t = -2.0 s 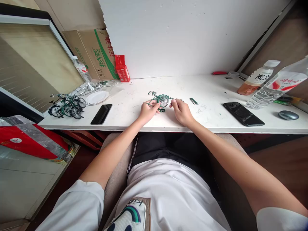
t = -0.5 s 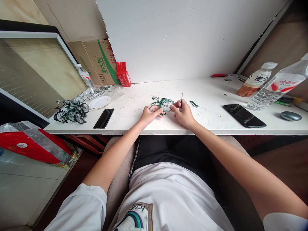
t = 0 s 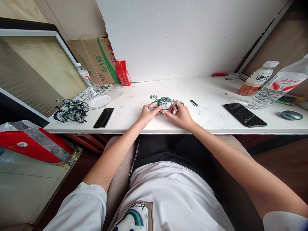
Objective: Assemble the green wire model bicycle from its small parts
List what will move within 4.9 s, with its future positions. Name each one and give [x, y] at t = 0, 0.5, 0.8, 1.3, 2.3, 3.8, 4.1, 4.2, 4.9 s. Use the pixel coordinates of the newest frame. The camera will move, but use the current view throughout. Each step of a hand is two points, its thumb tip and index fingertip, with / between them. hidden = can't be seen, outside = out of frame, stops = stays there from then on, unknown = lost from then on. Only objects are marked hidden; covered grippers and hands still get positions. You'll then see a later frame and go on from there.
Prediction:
green wire model bicycle: [161, 103] [161, 103] [161, 103] [162, 103] [161, 104] [149, 97] [147, 96] [145, 96] [139, 95]
small thin screwdriver: [179, 103] [179, 104] [178, 101] [179, 102] hidden [187, 96] [187, 103] [186, 106] [187, 108]
left hand: [164, 105]/[161, 109] [166, 107]/[162, 110] [165, 107]/[162, 111] [166, 107]/[163, 112] [166, 109]/[162, 113] [155, 98]/[152, 102] [152, 97]/[149, 101] [151, 97]/[148, 101] [144, 95]/[143, 99]
right hand: [163, 112]/[176, 110] [163, 114]/[175, 112] [166, 108]/[177, 108] [168, 107]/[176, 107] [167, 109]/[176, 110] [187, 98]/[186, 101] [189, 105]/[189, 105] [190, 106]/[189, 105] [159, 108]/[158, 111]

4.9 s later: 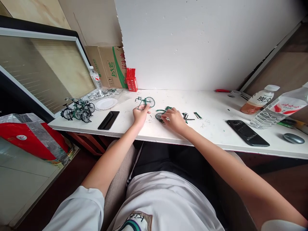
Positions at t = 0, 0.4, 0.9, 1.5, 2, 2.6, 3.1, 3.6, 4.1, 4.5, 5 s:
green wire model bicycle: [145, 102] [143, 101] [141, 100] [154, 103] [167, 113] stops
left hand: [151, 103]/[149, 107] [148, 101]/[147, 106] [146, 101]/[145, 106] [160, 106]/[157, 109] [173, 116]/[170, 119] [174, 118]/[169, 121] [174, 118]/[169, 121] [174, 117]/[170, 121] [174, 117]/[170, 121] stops
right hand: [163, 117]/[162, 119] [153, 114]/[152, 117] [151, 115]/[149, 116] [170, 113]/[171, 116] [178, 116]/[178, 117] [176, 117]/[175, 118] stops

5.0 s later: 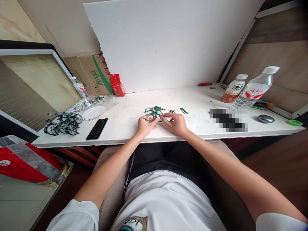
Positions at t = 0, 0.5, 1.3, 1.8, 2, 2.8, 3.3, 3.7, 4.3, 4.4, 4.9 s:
right hand: [162, 117]/[160, 118] [162, 116]/[161, 116] [162, 115]/[163, 117] [162, 113]/[167, 120] [162, 113]/[170, 121] [163, 113]/[168, 122] [162, 114]/[170, 121] [162, 114]/[166, 120] [162, 115]/[166, 120] [162, 114]/[168, 121] [161, 115]/[166, 120]

